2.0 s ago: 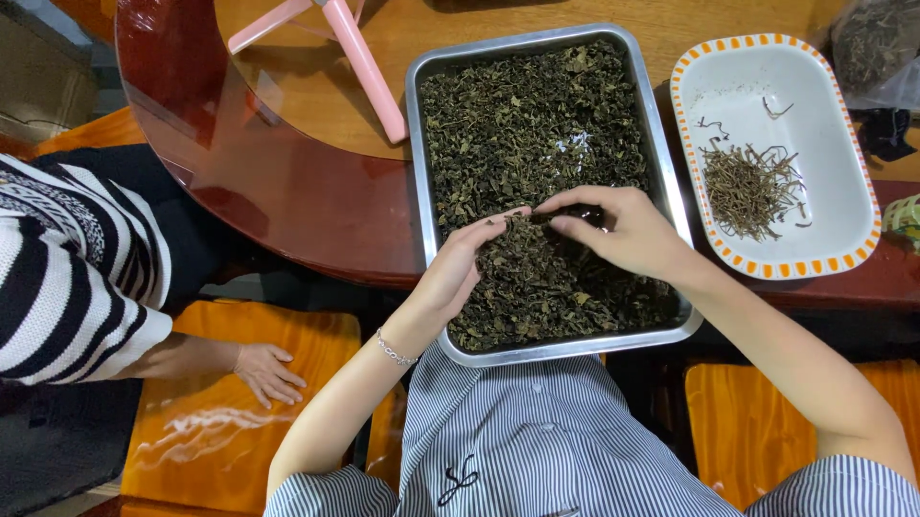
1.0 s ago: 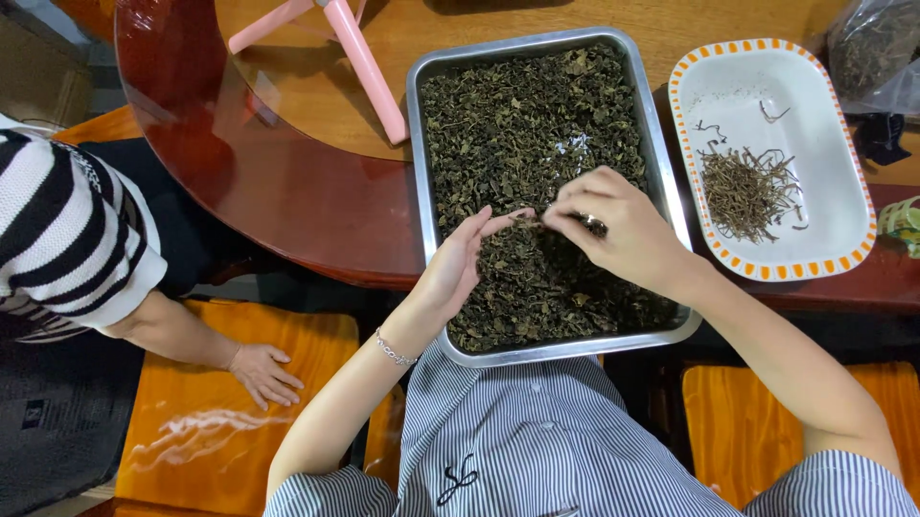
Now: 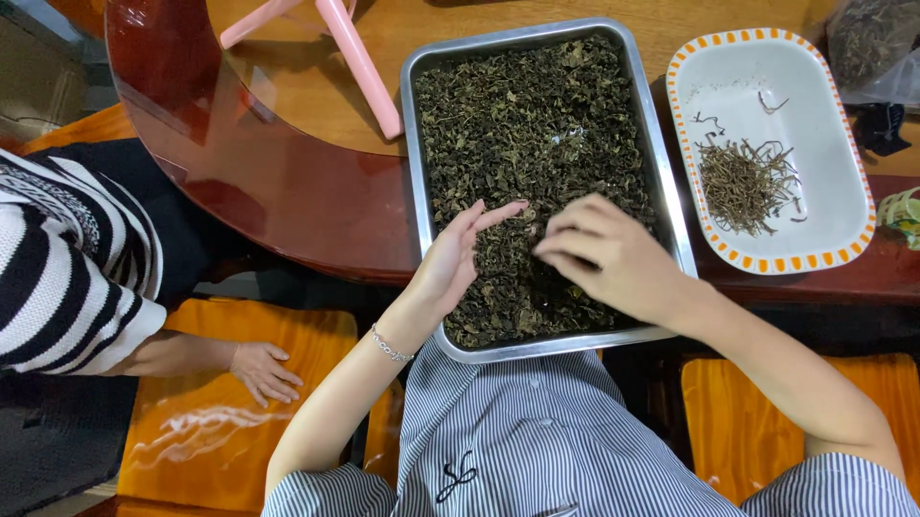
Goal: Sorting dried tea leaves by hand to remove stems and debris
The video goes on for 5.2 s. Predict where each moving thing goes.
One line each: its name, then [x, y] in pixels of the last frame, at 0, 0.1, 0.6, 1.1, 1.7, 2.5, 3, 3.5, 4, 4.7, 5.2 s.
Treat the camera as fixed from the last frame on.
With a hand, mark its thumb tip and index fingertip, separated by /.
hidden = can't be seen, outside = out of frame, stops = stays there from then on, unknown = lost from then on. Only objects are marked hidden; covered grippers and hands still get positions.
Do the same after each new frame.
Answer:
thin brown tea stem: hidden hidden hidden [560, 247] [743, 161] hidden hidden hidden hidden hidden hidden
thin brown tea stem: hidden hidden hidden hidden hidden hidden [545, 246] [720, 175] hidden hidden hidden
left hand: [480, 202]/[521, 203] [480, 200]/[522, 202] [482, 201]/[524, 200] [510, 217]/[535, 206] [507, 214]/[533, 206] [502, 214]/[526, 204] [499, 217]/[526, 206] [505, 215]/[532, 208] [502, 221]/[530, 207] [496, 217]/[526, 195] [491, 214]/[520, 195]
right hand: [549, 252]/[540, 250] [545, 260]/[540, 258] [532, 255]/[537, 250] [570, 252]/[563, 241] [748, 165]/[744, 158] [534, 245]/[538, 241] [548, 250]/[552, 245] [731, 174]/[735, 181] [608, 282]/[595, 254] [548, 265]/[539, 239] [561, 266]/[543, 265]

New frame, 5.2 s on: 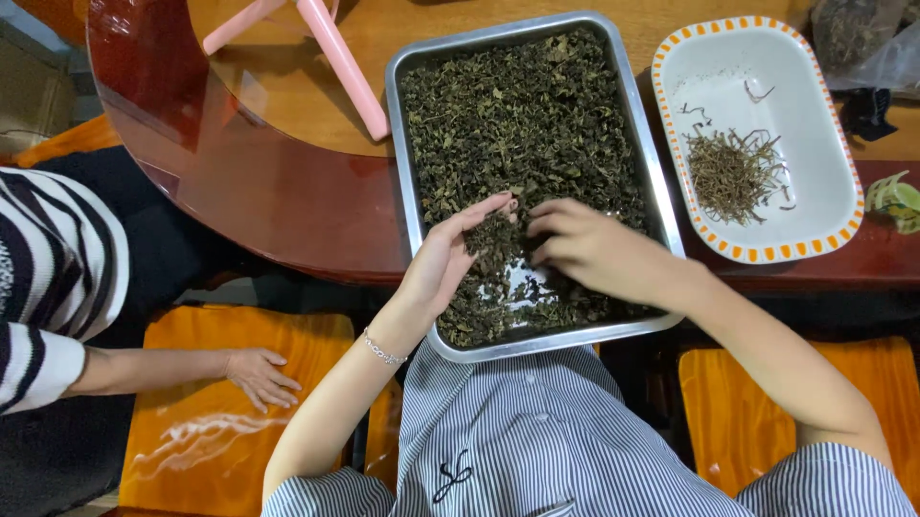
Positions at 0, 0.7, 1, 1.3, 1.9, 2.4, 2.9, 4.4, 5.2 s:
thin brown tea stem: hidden hidden hidden hidden hidden hidden hidden [509, 239] [736, 145]
left hand: [480, 213]/[509, 193] [482, 236]/[510, 194] [481, 238]/[510, 194] [482, 237]/[510, 193] [483, 234]/[511, 191] [483, 235]/[511, 195] [484, 234]/[511, 198] [522, 249]/[524, 246] [514, 243]/[524, 216]
right hand: [552, 262]/[534, 262] [544, 275]/[533, 274] [539, 232]/[542, 228] [532, 225]/[536, 218] [546, 230]/[546, 225] [505, 305]/[510, 299] [511, 307]/[518, 297] [520, 241]/[517, 235] [734, 146]/[755, 147]

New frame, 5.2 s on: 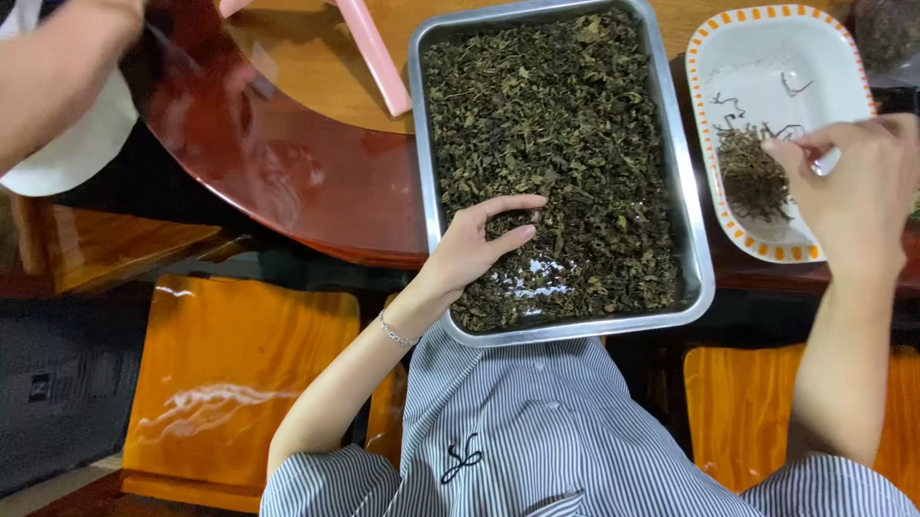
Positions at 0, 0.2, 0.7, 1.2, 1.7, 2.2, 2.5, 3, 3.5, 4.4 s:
thin brown tea stem: hidden hidden hidden hidden [566, 255] [568, 249] [567, 233] [563, 233] [569, 235] [800, 137]
left hand: [532, 230]/[543, 203] [522, 230]/[545, 202] [527, 239]/[548, 216] [510, 299]/[500, 288] [486, 288]/[489, 285] [543, 241]/[547, 246] [552, 232]/[558, 208] [559, 237]/[561, 225] [557, 243]/[536, 175] [541, 238]/[553, 221]
right hand: [764, 141]/[787, 144] [665, 202]/[661, 206] [525, 297]/[535, 286] [564, 268]/[565, 265] [572, 254]/[566, 252] [575, 249]/[572, 254] [581, 236]/[574, 234] [573, 241]/[568, 228] [581, 239]/[572, 221] [811, 140]/[812, 138]

